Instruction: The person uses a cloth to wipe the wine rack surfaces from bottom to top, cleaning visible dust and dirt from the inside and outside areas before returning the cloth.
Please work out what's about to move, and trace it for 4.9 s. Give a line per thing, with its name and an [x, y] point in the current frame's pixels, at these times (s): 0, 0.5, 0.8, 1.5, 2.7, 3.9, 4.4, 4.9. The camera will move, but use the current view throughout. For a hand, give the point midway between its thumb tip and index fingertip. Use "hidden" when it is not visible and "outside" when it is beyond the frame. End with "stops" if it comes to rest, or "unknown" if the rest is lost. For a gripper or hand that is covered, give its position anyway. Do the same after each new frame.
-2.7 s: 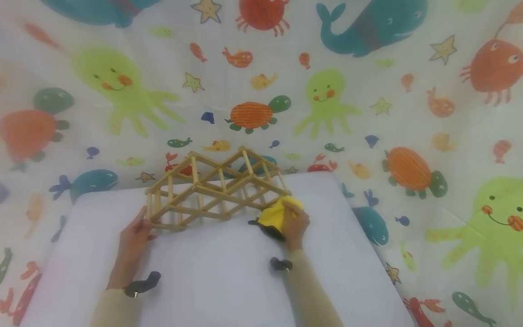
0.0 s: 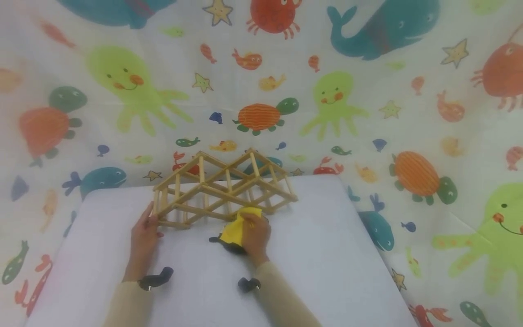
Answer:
yellow cloth with dark trim: [235, 229] [231, 228] [230, 232] [212, 234] [200, 226] [215, 232] [215, 229] [209, 233]
left hand: [148, 207] [148, 207] [148, 208] [149, 208] [149, 207] [149, 208] [152, 196] [175, 192]
right hand: [239, 218] [232, 219] [228, 224] [212, 221] [195, 220] [213, 220] [213, 220] [206, 223]

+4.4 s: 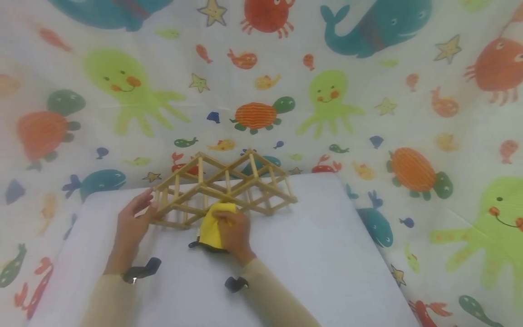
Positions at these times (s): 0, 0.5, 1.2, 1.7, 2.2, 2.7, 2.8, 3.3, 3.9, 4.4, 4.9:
yellow cloth with dark trim: [212, 227] [207, 232] [204, 235] [199, 234] [192, 234] [184, 237] [185, 237] [191, 240] [181, 245] [161, 244] [174, 245]
left hand: [150, 195] [173, 191] stops
right hand: [211, 218] [204, 221] [199, 227] [192, 224] [190, 221] [183, 225] [185, 225] [192, 228] [174, 231] [154, 232] [172, 231]

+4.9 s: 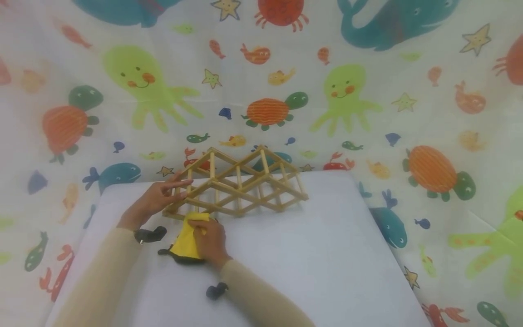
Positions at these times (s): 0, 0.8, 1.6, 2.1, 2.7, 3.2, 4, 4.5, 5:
yellow cloth with dark trim: [186, 239] [186, 239] [185, 239] [184, 228] [179, 229] [174, 228] [173, 231] [175, 226] [178, 228]
right hand: [185, 225] [190, 227] [189, 229] [190, 218] [179, 217] [170, 217] [167, 219] [173, 215] [177, 216]

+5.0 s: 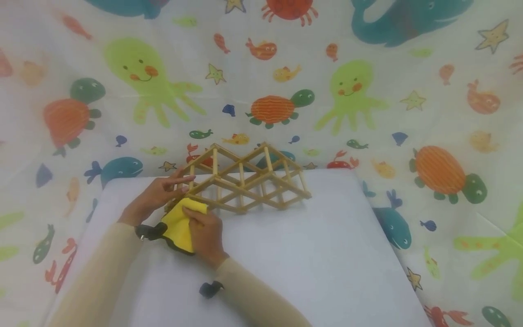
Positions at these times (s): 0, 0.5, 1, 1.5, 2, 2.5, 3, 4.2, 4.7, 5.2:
yellow cloth with dark trim: [180, 225] [175, 228] [184, 216] [181, 222] [198, 211] [197, 221] [181, 230] [177, 217] [182, 232] [188, 226]
right hand: [179, 213] [171, 215] [190, 204] [185, 208] [204, 198] [196, 209] [179, 216] [176, 207] [179, 221] [192, 215]

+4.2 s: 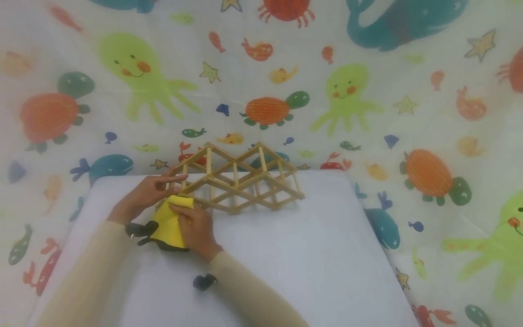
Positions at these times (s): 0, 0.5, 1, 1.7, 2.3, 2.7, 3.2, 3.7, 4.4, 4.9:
yellow cloth with dark trim: [169, 223] [175, 237] [181, 232] [205, 223] [269, 150] [281, 133] [282, 128] [257, 144] [269, 156] [266, 154]
wooden lattice wine rack: [231, 181] [231, 180] [232, 185] [230, 186] [230, 187] [231, 186] [229, 188] [230, 189] [236, 194] [233, 196]
left hand: [180, 184] [179, 184] [180, 190] [177, 191] [177, 191] [180, 176] [205, 174] [206, 176] [202, 173] [199, 163]
right hand: [169, 212] [171, 226] [185, 220] [208, 213] [273, 139] [287, 123] [290, 120] [259, 146] [265, 159] [265, 159]

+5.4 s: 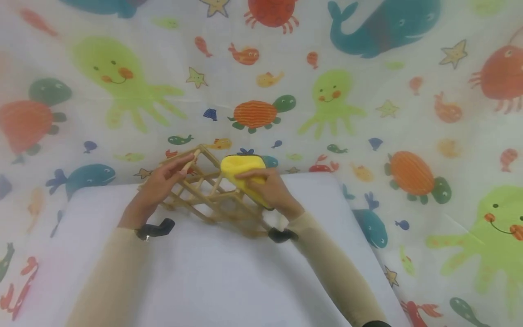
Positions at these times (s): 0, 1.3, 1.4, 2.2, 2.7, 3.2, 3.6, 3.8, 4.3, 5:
yellow cloth with dark trim: [241, 172] [237, 138] [229, 139] [219, 164] [233, 161] [227, 168] [237, 153] [231, 128] [209, 154] [211, 159]
right hand: [236, 180] [236, 129] [230, 130] [222, 160] [231, 151] [226, 161] [233, 136] [224, 122] [203, 158] [202, 167]

